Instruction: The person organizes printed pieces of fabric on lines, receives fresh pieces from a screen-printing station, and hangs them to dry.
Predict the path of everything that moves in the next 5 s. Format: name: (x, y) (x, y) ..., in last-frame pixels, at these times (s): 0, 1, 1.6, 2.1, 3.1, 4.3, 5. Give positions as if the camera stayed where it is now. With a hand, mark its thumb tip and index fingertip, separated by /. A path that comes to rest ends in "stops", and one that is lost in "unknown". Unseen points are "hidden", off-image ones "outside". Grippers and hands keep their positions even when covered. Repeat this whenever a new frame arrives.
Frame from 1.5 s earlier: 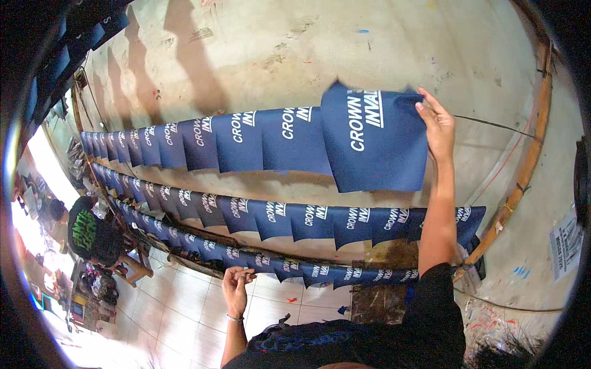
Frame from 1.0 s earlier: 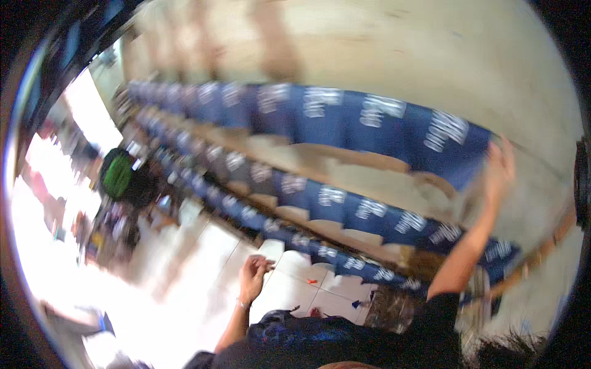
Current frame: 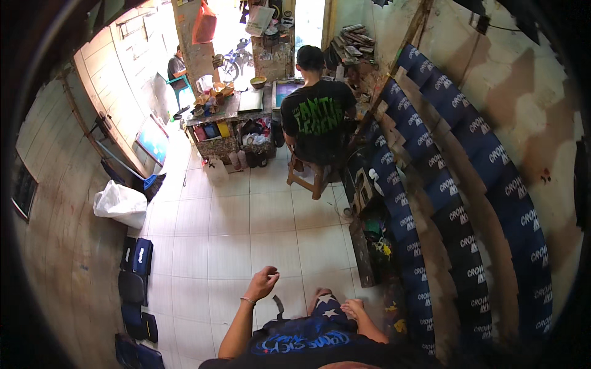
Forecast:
navy printed fabric piece: hidden (282, 85) (282, 85) (238, 96) (228, 93) (198, 91) (198, 62)
left hand: (277, 275)/(275, 271) (196, 205)/(199, 208) (188, 169)/(189, 172) (181, 159)/(182, 163) (171, 150)/(172, 153) (194, 97)/(198, 97) (190, 90)/(192, 92)
right hand: (347, 300)/(345, 300) (261, 177)/(261, 180) (242, 146)/(241, 148) (248, 116)/(248, 118) (236, 101)/(235, 103) (216, 103)/(217, 106) (242, 112)/(240, 113)

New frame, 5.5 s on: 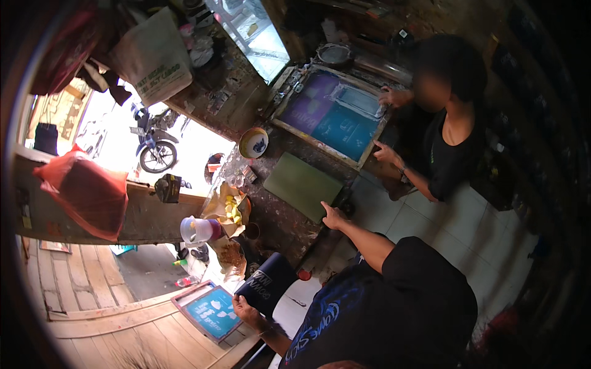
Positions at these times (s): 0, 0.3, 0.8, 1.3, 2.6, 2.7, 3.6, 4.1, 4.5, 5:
navy printed fabric piece: (266, 284) (262, 278) (266, 290) (267, 293) (345, 291) (364, 288) (528, 274) hidden hidden hidden
navy printed fabric piece: hidden hidden (357, 113) (311, 190) (436, 312) (450, 321) (455, 363) (513, 335) hidden hidden
left hand: (239, 296)/(238, 292) (237, 293)/(238, 289) (239, 301)/(240, 298) (248, 309)/(250, 306) (325, 277)/(326, 274) (346, 272)/(347, 268) (526, 257)/(531, 249) (565, 255)/(566, 252) unknown
right hand: (327, 218)/(325, 200) (329, 220)/(329, 200) (328, 199)/(330, 193) (326, 206)/(326, 203) (444, 330)/(459, 323) (450, 336)/(459, 332) (452, 360)/(447, 364) (503, 344)/(501, 349) unknown

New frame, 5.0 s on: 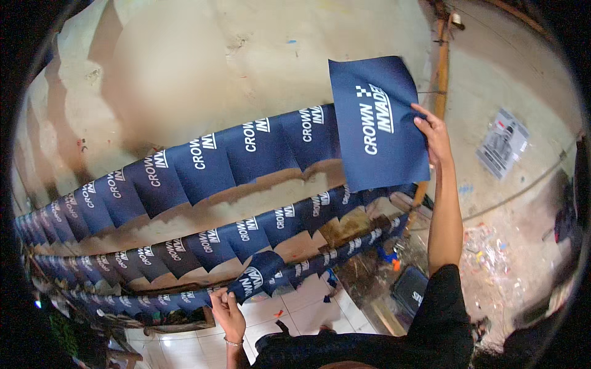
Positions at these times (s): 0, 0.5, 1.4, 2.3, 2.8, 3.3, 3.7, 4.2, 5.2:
navy printed fabric piece: (256, 278) (298, 284) (380, 224) (387, 118) (392, 125) hidden hidden hidden hidden
navy printed fabric piece: (379, 123) (352, 125) (354, 126) (354, 126) (354, 126) hidden hidden hidden hidden
left hand: (230, 294)/(227, 291) (270, 312)/(264, 311) (315, 272)/(306, 268) (290, 285)/(291, 285) (241, 339)/(237, 336) outside outside outside unknown
right hand: (414, 120)/(412, 107) (375, 105)/(374, 94) (375, 218)/(370, 216) (401, 102)/(402, 92) (294, 258)/(290, 244) (237, 354)/(238, 353) (191, 363)/(194, 360) outside unknown

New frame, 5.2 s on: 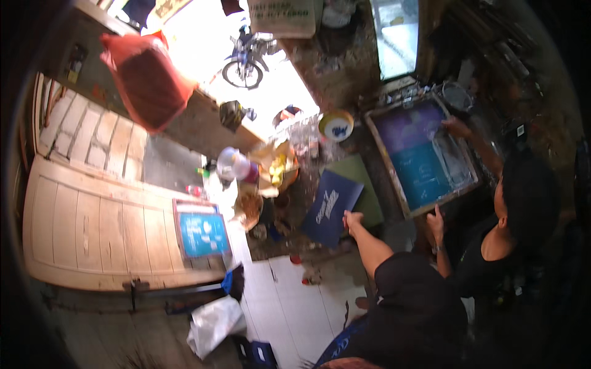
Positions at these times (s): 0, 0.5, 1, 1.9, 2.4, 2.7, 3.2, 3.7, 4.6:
navy printed fabric piece: (331, 208) (306, 211) (307, 272) (255, 272) (251, 299) (247, 277) (274, 279) (381, 356) outside
green printed fabric piece: hidden hidden hidden (350, 199) (350, 192) (362, 199) (373, 307) outside outside
left hand: (320, 342)/(325, 343) (284, 275)/(291, 275) (274, 254)/(279, 251) (236, 282)/(240, 281) (224, 302)/(227, 301) (224, 279)/(229, 278) (261, 261)/(264, 257) (385, 324)/(389, 317) outside/(489, 366)
right hand: (344, 212)/(345, 215) (309, 233)/(313, 227) (330, 254)/(331, 253) (359, 235)/(357, 234) (350, 208)/(353, 212) (360, 207)/(359, 205) (397, 325)/(400, 319) outside outside

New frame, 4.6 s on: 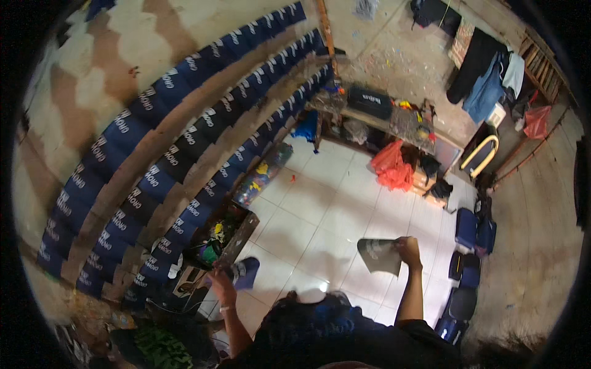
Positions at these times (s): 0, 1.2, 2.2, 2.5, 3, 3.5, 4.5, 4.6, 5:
navy printed fabric piece: (242, 274) (307, 74) (318, 84) (346, 103) (432, 178) (469, 222) (526, 178) (523, 179) (515, 180)
green printed fabric piece: (380, 256) (349, 63) (298, 12) hidden hidden hidden hidden hidden hidden
left hand: (223, 273)/(217, 269) (291, 75)/(289, 77) (318, 91)/(315, 94) (352, 114)/(350, 117) (448, 183)/(449, 186) (451, 189)/(451, 188) (462, 165)/(460, 167) stops
right hand: (395, 245)/(396, 244) (361, 54)/(368, 56) (314, 9)/(314, 6) (313, 104)/(301, 106) (411, 179)/(412, 192) (471, 234)/(468, 236) (530, 183)/(530, 184) (527, 183)/(527, 185) (516, 185)/(520, 187)

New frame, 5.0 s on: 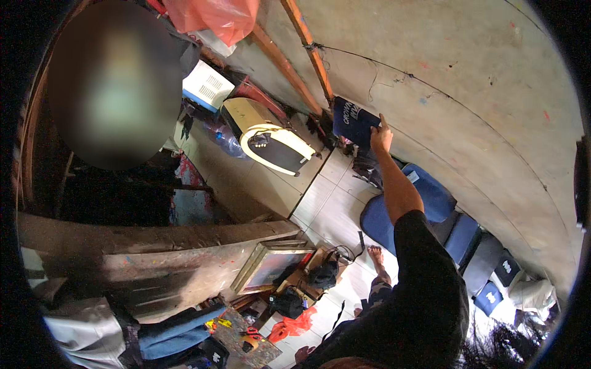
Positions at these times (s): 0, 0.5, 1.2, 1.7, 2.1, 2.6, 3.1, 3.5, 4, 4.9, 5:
left hand: (306, 338)/(309, 338) (294, 312)/(296, 311) (390, 312)/(389, 311) (423, 358)/(428, 353) outside outside outside unknown
right hand: (372, 128)/(380, 114) (383, 243)/(385, 242) outside outside outside outside unknown

